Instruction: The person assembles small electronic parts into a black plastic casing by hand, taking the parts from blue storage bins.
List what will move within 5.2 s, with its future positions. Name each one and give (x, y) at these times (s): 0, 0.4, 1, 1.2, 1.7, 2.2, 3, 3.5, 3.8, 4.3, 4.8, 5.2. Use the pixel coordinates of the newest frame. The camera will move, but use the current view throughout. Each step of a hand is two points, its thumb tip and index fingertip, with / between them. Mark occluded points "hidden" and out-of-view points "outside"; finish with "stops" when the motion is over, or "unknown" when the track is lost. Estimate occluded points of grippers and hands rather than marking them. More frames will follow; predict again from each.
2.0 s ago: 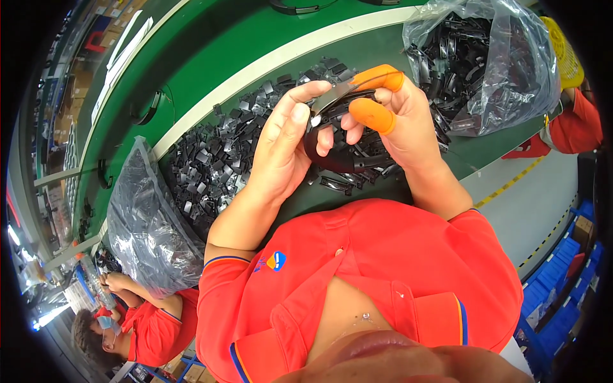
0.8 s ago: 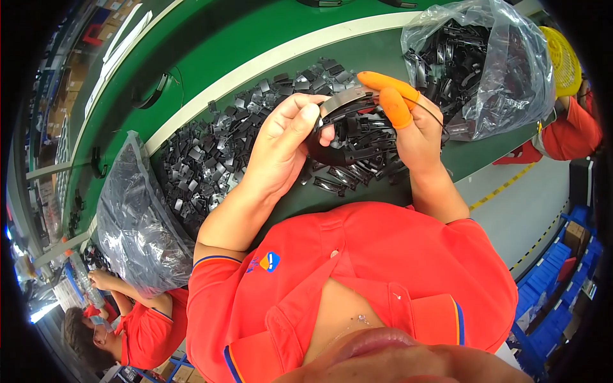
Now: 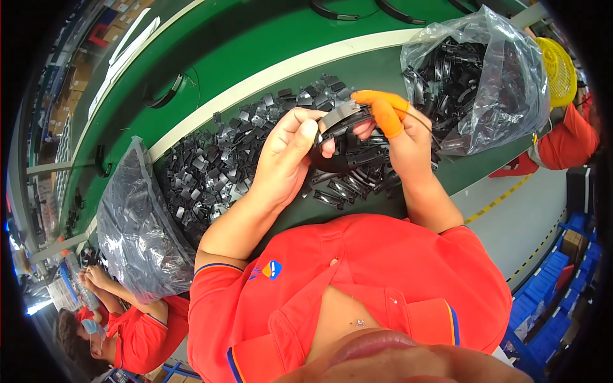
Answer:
black headphone headband with metal sliders: (324, 160) (319, 153) (334, 164) (329, 163) (335, 172) (258, 178) (281, 176) (159, 181) (232, 123) (312, 117) (323, 121) (333, 134)
small black plastic cover: hidden hidden hidden hidden hidden hidden (362, 63) (411, 78) (391, 76) (343, 103) (349, 119) hidden
left hand: (309, 122)/(326, 120) (322, 129)/(332, 138) (340, 154)/(335, 147) (342, 170)/(342, 142) (336, 175)/(357, 155) (168, 143)/(197, 110) (172, 156)/(209, 110) (94, 196)/(83, 172) (183, 135)/(193, 90) (316, 122)/(312, 93) (328, 136)/(321, 101) (341, 148)/(340, 120)
right hand: (379, 107)/(360, 101) (375, 115)/(343, 111) (348, 131)/(340, 126) (357, 122)/(347, 125) (363, 122)/(349, 127) (375, 61)/(358, 64) (365, 69)/(359, 58) (425, 70)/(410, 51) (408, 78)/(393, 58) (356, 109)/(348, 87) (338, 124)/(337, 98) (337, 123)/(322, 103)

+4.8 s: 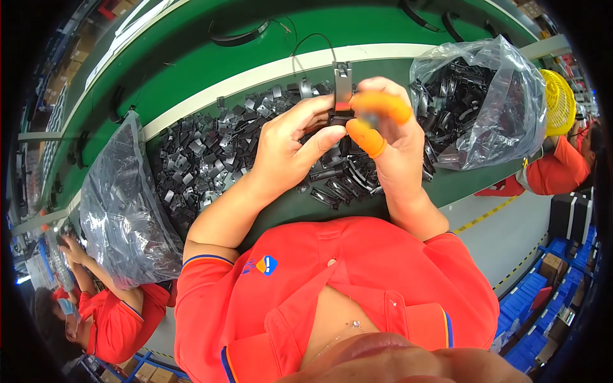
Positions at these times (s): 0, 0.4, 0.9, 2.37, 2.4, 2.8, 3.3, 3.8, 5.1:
black headphone headband with metal sliders: (337, 119) (347, 134) (338, 142) (345, 167) (346, 166) (340, 136) (221, 48) (100, 123) (100, 123)
black headphone headband with metal sliders: hidden hidden hidden hidden hidden hidden hidden (295, 17) (287, 89)
curved black plastic slider strip: hidden hidden hidden hidden hidden hidden hidden (397, 140) (399, 107)
left hand: (342, 134)/(338, 100) (353, 147)/(355, 121) (342, 143)/(347, 132) (372, 201)/(388, 133) (372, 201)/(387, 137) (355, 153)/(368, 127) (216, 53)/(221, 41) (287, 2)/(278, 6) (274, 21)/(307, 23)
right hand: (355, 124)/(358, 98) (353, 123)/(341, 102) (341, 136)/(334, 117) (358, 170)/(356, 130) (358, 172)/(357, 129) (361, 152)/(370, 101) (406, 141)/(414, 130) (401, 146)/(407, 139) (428, 105)/(417, 89)

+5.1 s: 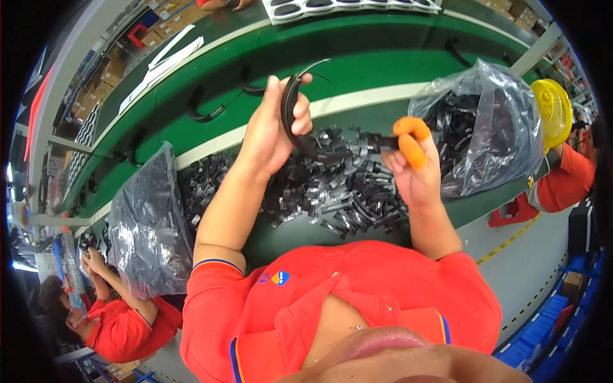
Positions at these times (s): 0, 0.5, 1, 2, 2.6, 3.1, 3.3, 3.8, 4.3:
black headphone headband with metal sliders: (295, 134) (323, 184) (326, 189) (331, 194) (328, 175) (334, 182) (333, 188) (339, 198) (271, 160)
curved black plastic slider strip: (383, 143) (353, 149) (348, 155) (354, 161) (350, 159) hidden hidden hidden hidden
left hand: (282, 80)/(308, 79) (306, 143)/(329, 138) (321, 145)/(340, 141) (324, 152)/(338, 154) (330, 157)/(337, 167) (350, 194)/(348, 168) (340, 195)/(343, 174) (339, 191)/(355, 186) (213, 126)/(237, 101)
right hand: (407, 137)/(398, 126) (367, 149)/(358, 137) (356, 154)/(353, 136) (379, 146)/(367, 140) (375, 151)/(346, 146) (359, 157)/(354, 156) (360, 158)/(353, 158) (367, 155)/(353, 159) (384, 143)/(379, 137)

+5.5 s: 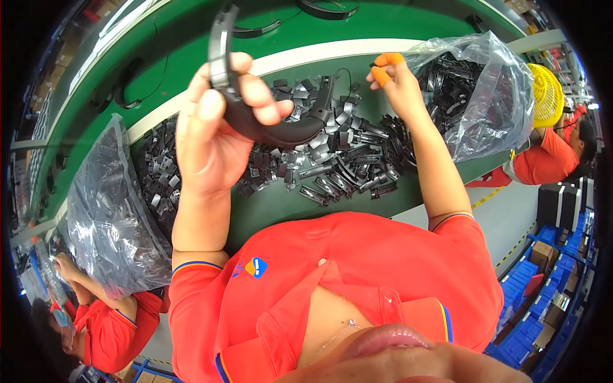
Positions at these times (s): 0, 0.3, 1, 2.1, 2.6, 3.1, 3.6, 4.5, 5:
black headphone headband with metal sliders: (261, 131) (309, 112) (326, 117) (338, 134) (350, 156) (345, 158) (359, 157) (341, 127) (280, 12)
small black plastic cover: (374, 66) (368, 86) (344, 118) hidden hidden hidden hidden hidden hidden
left hand: (200, 98)/(243, 57) (300, 105)/(310, 78) (332, 132)/(329, 97) (334, 133)/(348, 119) (369, 188)/(359, 154) (372, 175)/(370, 144) (368, 179)/(367, 159) (384, 196)/(390, 141) (300, 48)/(313, 43)
right hand: (373, 73)/(376, 66) (372, 91)/(370, 77) (346, 128)/(352, 103) (330, 147)/(327, 107) (335, 168)/(337, 141) (342, 163)/(342, 140) (389, 167)/(365, 129) (351, 179)/(358, 156) (374, 118)/(393, 78)

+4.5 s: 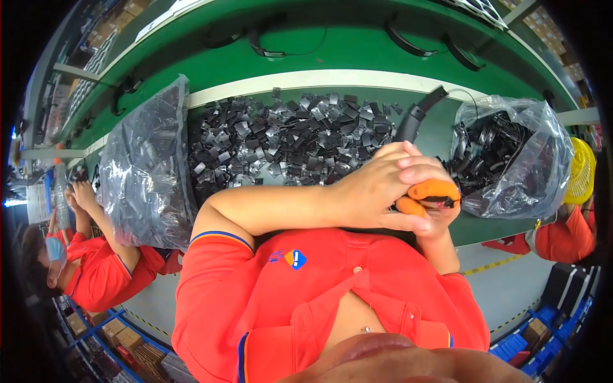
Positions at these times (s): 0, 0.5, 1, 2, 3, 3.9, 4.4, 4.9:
black headphone headband with metal sliders: (402, 158) (368, 34) (225, 14) hidden hidden hidden hidden hidden
black headphone headband with metal sliders: (259, 43) (259, 43) (259, 43) (293, 108) (366, 181) (364, 186) (369, 176) (367, 169)
curved black plastic slider strip: hidden hidden hidden (412, 160) (420, 151) (410, 150) (405, 148) (404, 153)
left hand: (421, 230)/(439, 182) (378, 73)/(390, 72) (257, 10)/(237, 9) (267, 48)/(284, 24) (376, 128)/(397, 134) (382, 134)/(394, 141) (383, 141)/(390, 142) (384, 137)/(382, 151)
right hand: (398, 205)/(410, 187) (429, 158)/(453, 126) (463, 192)/(472, 176) (408, 168)/(412, 153) (444, 154)/(429, 140) (446, 147)/(424, 126) (436, 144)/(418, 138) (432, 154)/(397, 137)

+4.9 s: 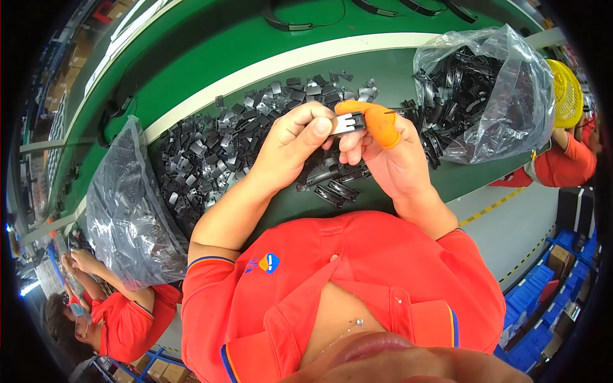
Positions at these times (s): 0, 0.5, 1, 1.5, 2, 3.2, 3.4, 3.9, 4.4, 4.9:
black headphone headband with metal sliders: (324, 151) (331, 146) (336, 157) (343, 164) (226, 157) (323, 118) (330, 121) (340, 131) (336, 133) (347, 156)
small black plastic cover: hidden hidden hidden hidden (353, 69) (341, 120) (335, 124) hidden hidden hidden
left hand: (322, 116)/(330, 130) (340, 140)/(332, 140) (337, 165)/(343, 145) (338, 162)/(357, 154) (140, 117)/(153, 82) (331, 131)/(321, 96) (335, 136)/(328, 102) (348, 147)/(349, 119) (335, 140)/(344, 127) (372, 185)/(364, 151)
right hand: (383, 118)/(342, 109) (357, 135)/(343, 118) (370, 129)/(356, 124) (372, 119)/(352, 116) (355, 68)/(353, 60) (355, 121)/(357, 104) (346, 131)/(350, 105) (344, 123)/(331, 102) (329, 146)/(325, 111) (340, 168)/(336, 144)

